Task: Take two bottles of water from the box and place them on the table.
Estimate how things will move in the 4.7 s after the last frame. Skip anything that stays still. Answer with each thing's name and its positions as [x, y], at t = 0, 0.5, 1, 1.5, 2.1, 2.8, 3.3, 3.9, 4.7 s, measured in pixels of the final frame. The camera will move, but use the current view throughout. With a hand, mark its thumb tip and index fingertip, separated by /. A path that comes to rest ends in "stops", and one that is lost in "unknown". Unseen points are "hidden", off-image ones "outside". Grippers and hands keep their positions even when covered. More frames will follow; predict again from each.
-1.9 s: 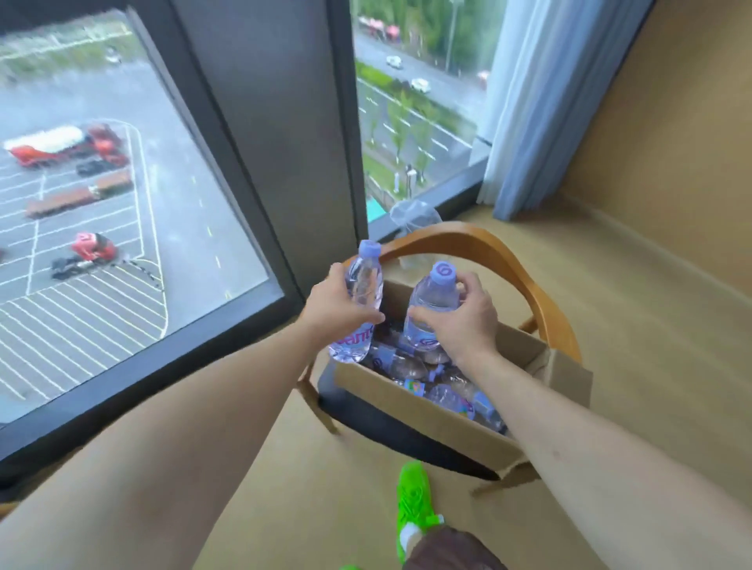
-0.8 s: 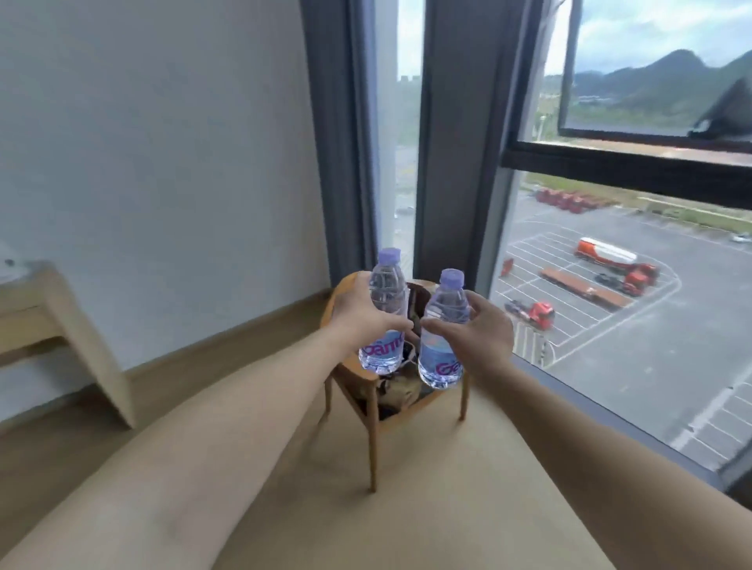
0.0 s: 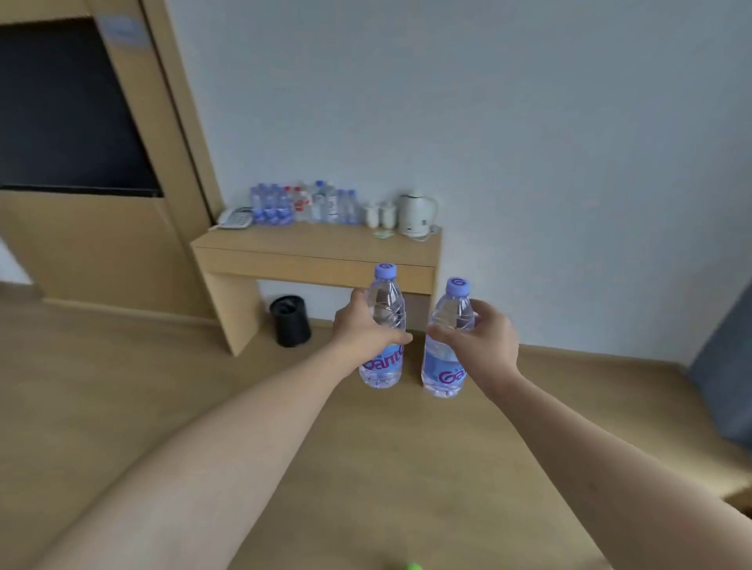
purple-capped Ganten water bottle: [383, 327] [301, 224] [289, 209] [281, 200] [293, 203] [294, 196] [290, 193] stops
purple-capped Ganten water bottle: [449, 338] [341, 227] [315, 212] [306, 200] [312, 204] [307, 197] [302, 197] [302, 197] [298, 189]
left hand: [414, 335]/[378, 299] [320, 234]/[296, 221] [307, 217]/[290, 210] [296, 210]/[283, 203] [305, 212]/[296, 206] [302, 202]/[301, 198] [299, 199]/[294, 194] [297, 198]/[298, 193] [331, 193]/[339, 186]
right hand: [431, 329]/[447, 320] [329, 225]/[341, 219] [308, 213]/[318, 209] [300, 204]/[311, 199] [308, 208]/[319, 203] [304, 203]/[314, 198] [301, 201]/[309, 198] [300, 201]/[313, 199] [330, 198]/[351, 186]

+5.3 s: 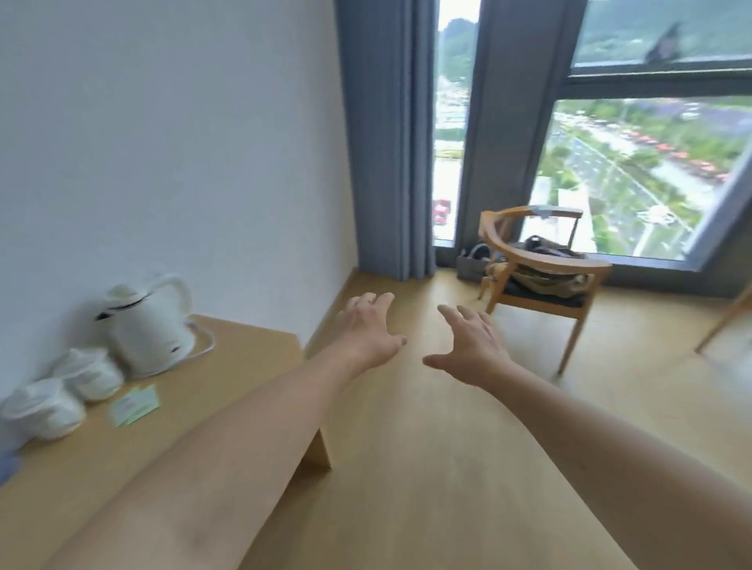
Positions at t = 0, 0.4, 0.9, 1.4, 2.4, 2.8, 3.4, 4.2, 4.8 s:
left hand: [406, 334]/[388, 292] [613, 328]/[601, 284] outside outside outside outside outside outside outside
right hand: [421, 355]/[442, 302] [624, 346]/[661, 309] outside outside outside outside outside outside outside

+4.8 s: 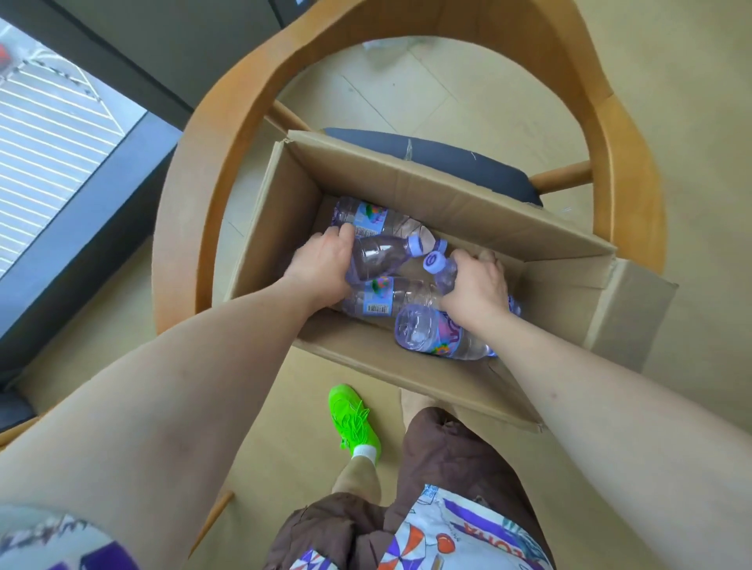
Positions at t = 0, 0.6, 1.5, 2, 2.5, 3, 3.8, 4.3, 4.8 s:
purple-capped Ganten water bottle: [362, 257] [300, 235] hidden hidden hidden outside outside outside outside
purple-capped Ganten water bottle: [464, 282] [439, 308] hidden hidden hidden outside outside outside outside
left hand: [345, 286]/[343, 246] [317, 296]/[262, 222] unknown
right hand: [449, 295]/[454, 270] [396, 327]/[436, 260] unknown

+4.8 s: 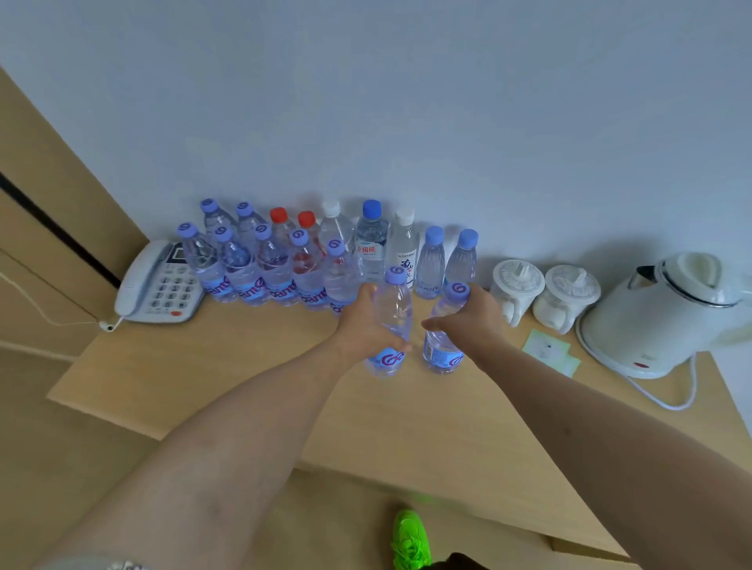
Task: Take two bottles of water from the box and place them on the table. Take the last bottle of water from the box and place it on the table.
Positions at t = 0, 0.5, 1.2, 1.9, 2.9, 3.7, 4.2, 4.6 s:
purple-capped Ganten water bottle: [390, 321] [392, 304] [381, 280] [377, 276] [369, 268] hidden hidden hidden
purple-capped Ganten water bottle: [448, 329] [438, 309] [420, 289] [412, 277] [408, 271] hidden hidden hidden
left hand: [413, 347]/[382, 300] [410, 316]/[401, 287] [377, 276]/[393, 256] [375, 269]/[391, 250] [501, 322]/[520, 280] unknown
right hand: [420, 323]/[448, 301] [417, 301]/[446, 288] [411, 271]/[425, 259] [410, 253]/[428, 252] [540, 360]/[599, 332] unknown

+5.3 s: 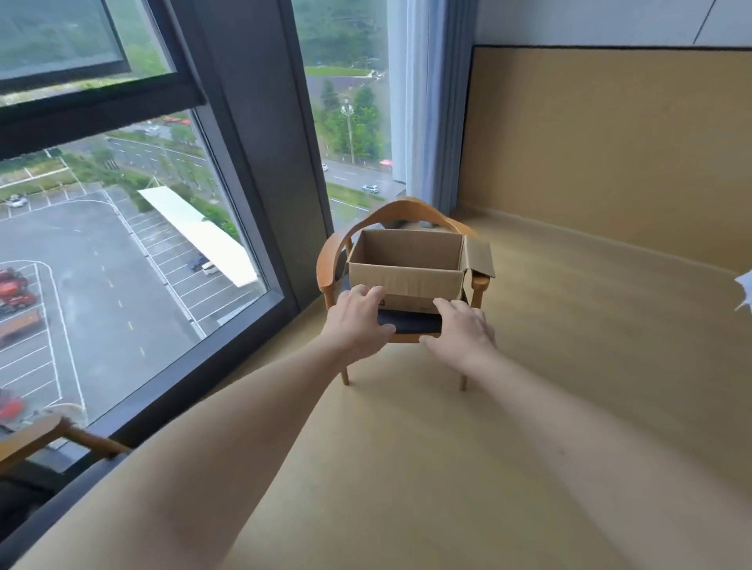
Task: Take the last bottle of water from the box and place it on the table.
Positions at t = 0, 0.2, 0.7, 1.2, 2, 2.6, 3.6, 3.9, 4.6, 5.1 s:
purple-capped Ganten water bottle: hidden hidden [393, 272] [393, 272] [396, 270] [395, 278] [368, 199] [336, 145] [185, 212] hidden
purple-capped Ganten water bottle: hidden hidden [400, 276] [400, 276] [402, 277] [402, 279] [392, 208] [370, 172] [258, 233] outside
left hand: [394, 324]/[383, 293] [384, 288]/[376, 264] [361, 226]/[358, 213] [378, 237]/[376, 231] [387, 273]/[386, 266] [384, 283]/[381, 275] [371, 211]/[365, 201] [351, 161]/[332, 156] [233, 223]/[172, 232] unknown
right hand: [422, 333]/[437, 299] [403, 293]/[417, 266] [394, 236]/[406, 224] [408, 249]/[417, 248] [408, 269]/[417, 271] [400, 269]/[408, 273] [381, 203]/[399, 197] [356, 170]/[373, 155] [238, 223]/[246, 205] outside

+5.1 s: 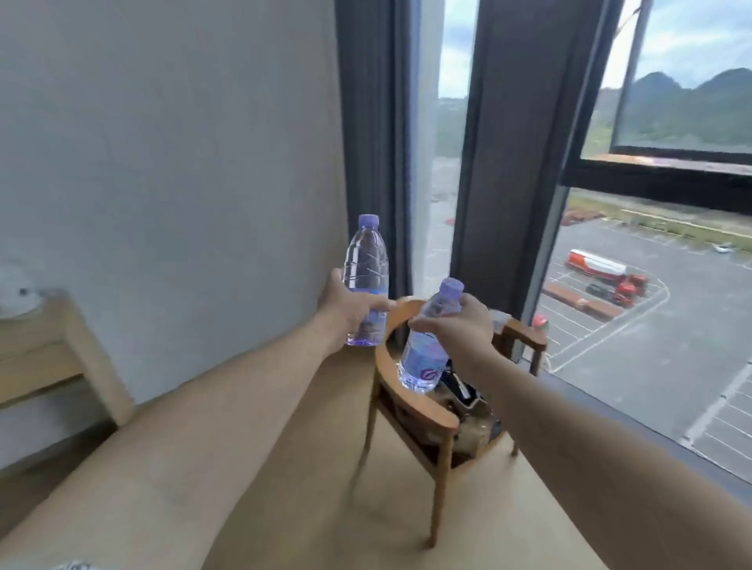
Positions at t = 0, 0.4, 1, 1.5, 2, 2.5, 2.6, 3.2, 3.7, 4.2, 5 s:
purple-capped Ganten water bottle: [365, 281] [48, 337] outside outside outside outside outside outside outside outside outside
purple-capped Ganten water bottle: [431, 336] [140, 361] outside outside outside outside outside outside outside outside outside
left hand: [398, 305]/[361, 279] [94, 340]/[48, 333] outside outside outside outside outside outside outside outside outside
right hand: [408, 322]/[436, 311] [102, 353]/[138, 330] outside outside outside outside outside outside outside outside outside

